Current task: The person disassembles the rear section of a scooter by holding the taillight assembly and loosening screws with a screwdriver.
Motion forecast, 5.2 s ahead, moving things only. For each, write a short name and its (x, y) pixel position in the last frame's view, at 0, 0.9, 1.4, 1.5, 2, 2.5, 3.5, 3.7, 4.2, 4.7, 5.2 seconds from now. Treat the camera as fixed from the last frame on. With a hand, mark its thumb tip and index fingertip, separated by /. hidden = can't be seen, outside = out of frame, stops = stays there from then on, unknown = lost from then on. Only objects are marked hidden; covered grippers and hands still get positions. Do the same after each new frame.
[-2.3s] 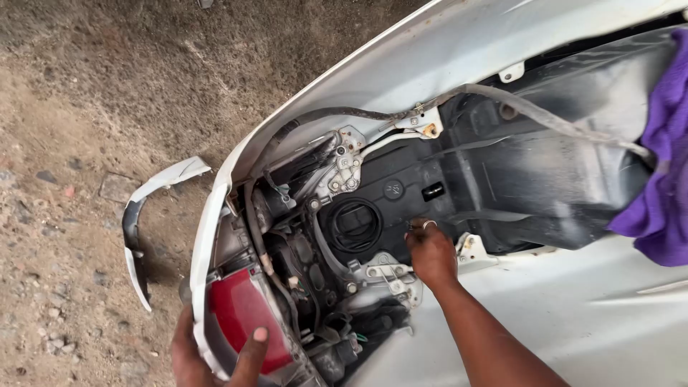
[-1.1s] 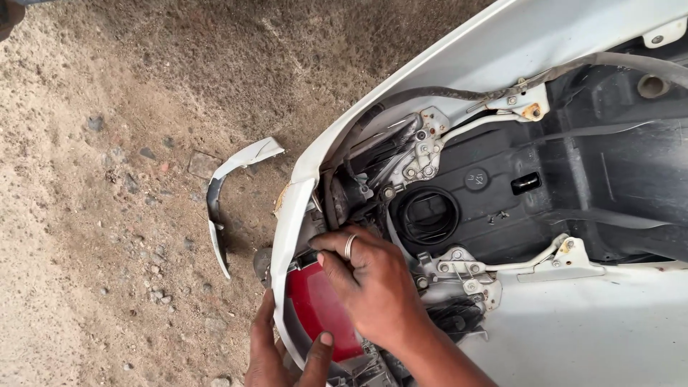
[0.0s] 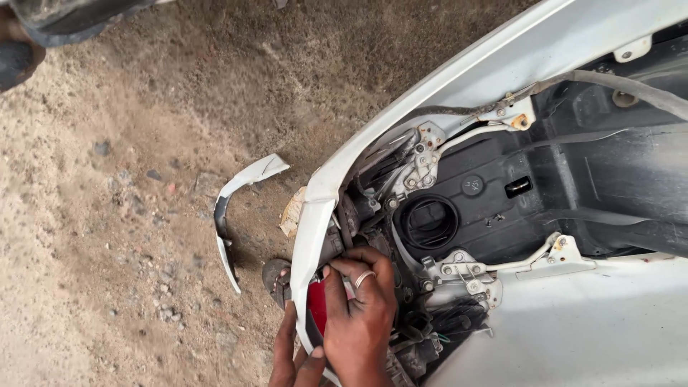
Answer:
left hand: (317, 347)/(288, 303) (317, 336)/(290, 300) (323, 336)/(286, 304) (325, 335)/(286, 304) (324, 334)/(287, 303) (325, 336)/(285, 304) (334, 320)/(269, 299) (324, 315)/(257, 294) (325, 302)/(258, 290) (335, 301)/(270, 319) (332, 299)/(260, 295)
right hand: (329, 273)/(334, 268) (328, 275)/(331, 272) (321, 270)/(329, 269) (320, 270)/(329, 269) (323, 269)/(329, 269) (319, 269)/(328, 263) outside outside outside outside outside

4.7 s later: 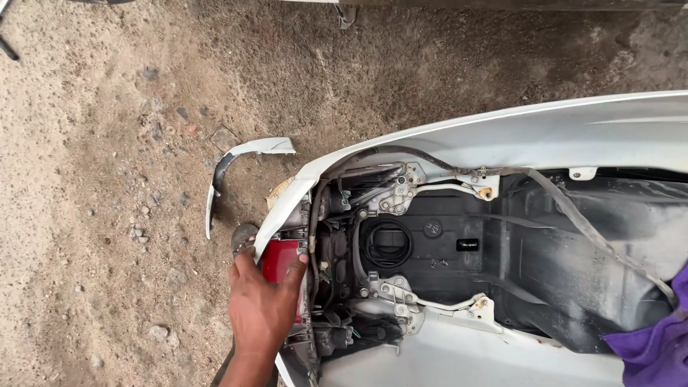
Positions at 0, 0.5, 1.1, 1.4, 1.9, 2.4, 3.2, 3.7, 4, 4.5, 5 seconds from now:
green-handled screwdriver: hidden hidden (373, 280) (354, 240) (346, 243) (348, 242) (351, 234) (350, 235) (346, 233) (342, 221) (338, 202)
left hand: (303, 258)/(247, 255) (301, 255)/(248, 233) (307, 251)/(248, 251) (316, 243)/(247, 230) (323, 238)/(250, 227) (325, 238)/(255, 222) (288, 243)/(258, 221) (287, 241)/(257, 226) stops
right hand: (594, 288)/(621, 281) (591, 321)/(617, 309) (404, 309)/(402, 275) (377, 263)/(374, 236) (386, 265)/(375, 238) (384, 268)/(378, 240) (385, 260)/(379, 232) (382, 259)/(374, 231) (378, 257)/(370, 229) (380, 243)/(369, 216) (368, 215)/(361, 199)

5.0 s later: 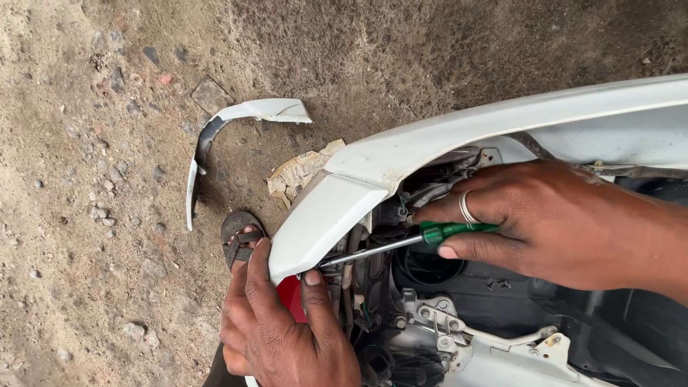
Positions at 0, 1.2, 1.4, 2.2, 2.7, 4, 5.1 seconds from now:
green-handled screwdriver: (409, 241) (403, 240) (405, 245) (407, 284) (409, 284) (412, 276) (408, 282)
left hand: (307, 275)/(259, 252) (308, 278)/(262, 249) (310, 279)/(263, 247) (313, 282)/(262, 248) (309, 284)/(263, 244) (320, 286)/(265, 247) (313, 287)/(260, 246)
right hand: (449, 257)/(425, 219) (454, 251)/(414, 212) (453, 260)/(418, 223) (433, 308)/(418, 270) (437, 311)/(423, 266) (440, 306)/(426, 257) (434, 306)/(438, 274)

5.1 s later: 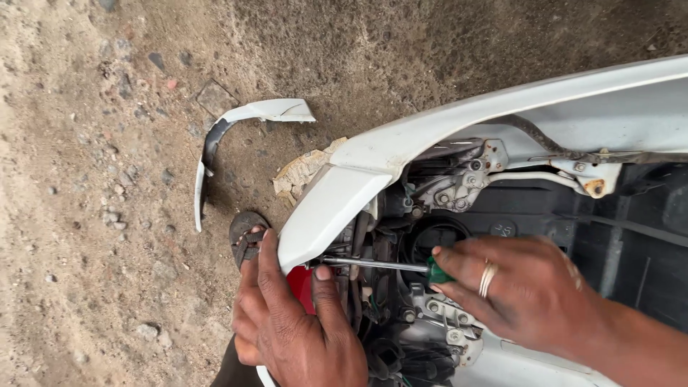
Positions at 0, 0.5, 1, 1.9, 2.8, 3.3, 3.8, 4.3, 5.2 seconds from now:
green-handled screwdriver: (409, 267) (407, 261) (401, 259) (403, 259) (405, 271) (401, 276) (404, 275) (397, 266) (390, 264)
left hand: (316, 277)/(264, 239) (314, 275)/(264, 240) (308, 274)/(260, 236) (344, 277)/(267, 241) (348, 278)/(266, 246) (348, 281)/(266, 249) (349, 283)/(267, 251) (344, 274)/(264, 241) (340, 274)/(257, 244)
right hand: (434, 289)/(438, 258) (439, 286)/(455, 255) (423, 278)/(443, 246) (427, 282)/(451, 259) (426, 286)/(447, 260) (426, 286)/(449, 280) (435, 289)/(461, 302) (427, 278)/(449, 292) (423, 285)/(446, 292)

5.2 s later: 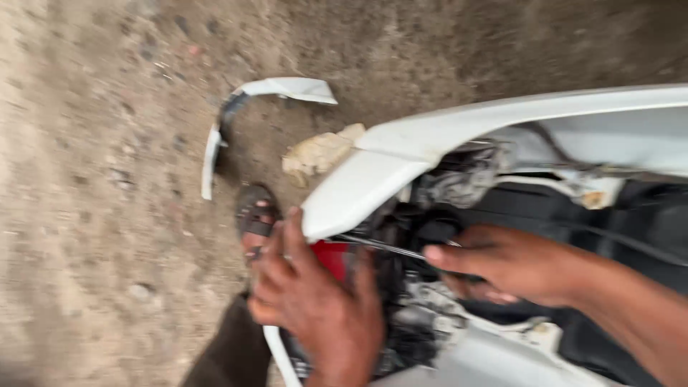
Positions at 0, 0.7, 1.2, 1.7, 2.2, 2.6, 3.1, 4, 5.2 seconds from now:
green-handled screwdriver: (411, 254) (426, 241) (432, 242) (430, 256) (429, 251) (418, 256) (416, 260) (408, 250) (411, 257)
right hand: (444, 276)/(462, 286) (450, 266)/(473, 240) (456, 265)/(483, 243) (451, 280)/(478, 253) (448, 271)/(473, 248) (437, 286)/(453, 273) (433, 286)/(452, 269) (434, 261)/(465, 285) (433, 265)/(468, 299)

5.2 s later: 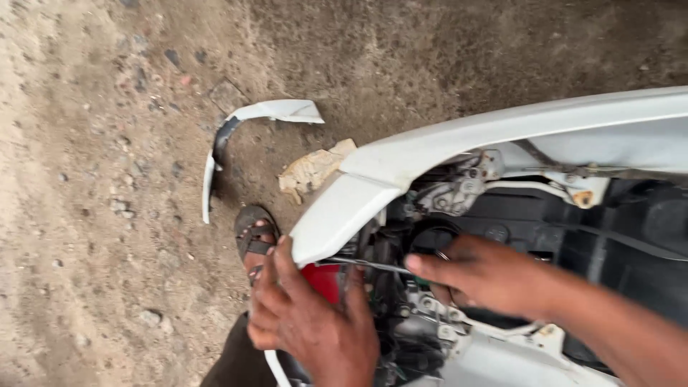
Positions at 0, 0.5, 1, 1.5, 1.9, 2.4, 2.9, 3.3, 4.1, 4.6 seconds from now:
green-handled screwdriver: (397, 269) (401, 268) (400, 272) (401, 268) (399, 271) (405, 262) (394, 256) (499, 333) (512, 266) (494, 261)
left hand: (353, 277)/(280, 248) (358, 277)/(284, 248) (349, 282)/(280, 251) (350, 277)/(278, 250) (353, 275)/(282, 250) (356, 266)/(281, 242) (351, 267)/(279, 240) (349, 283)/(265, 248) (385, 291)/(342, 219) (396, 280)/(376, 211)
right hand: (418, 276)/(454, 305) (421, 281)/(456, 299) (414, 289)/(438, 265) (420, 286)/(444, 257) (415, 283)/(446, 273) (416, 276)/(443, 253) (405, 270)/(435, 251) (515, 360)/(532, 349) (495, 279)/(506, 280) (484, 277)/(501, 280)

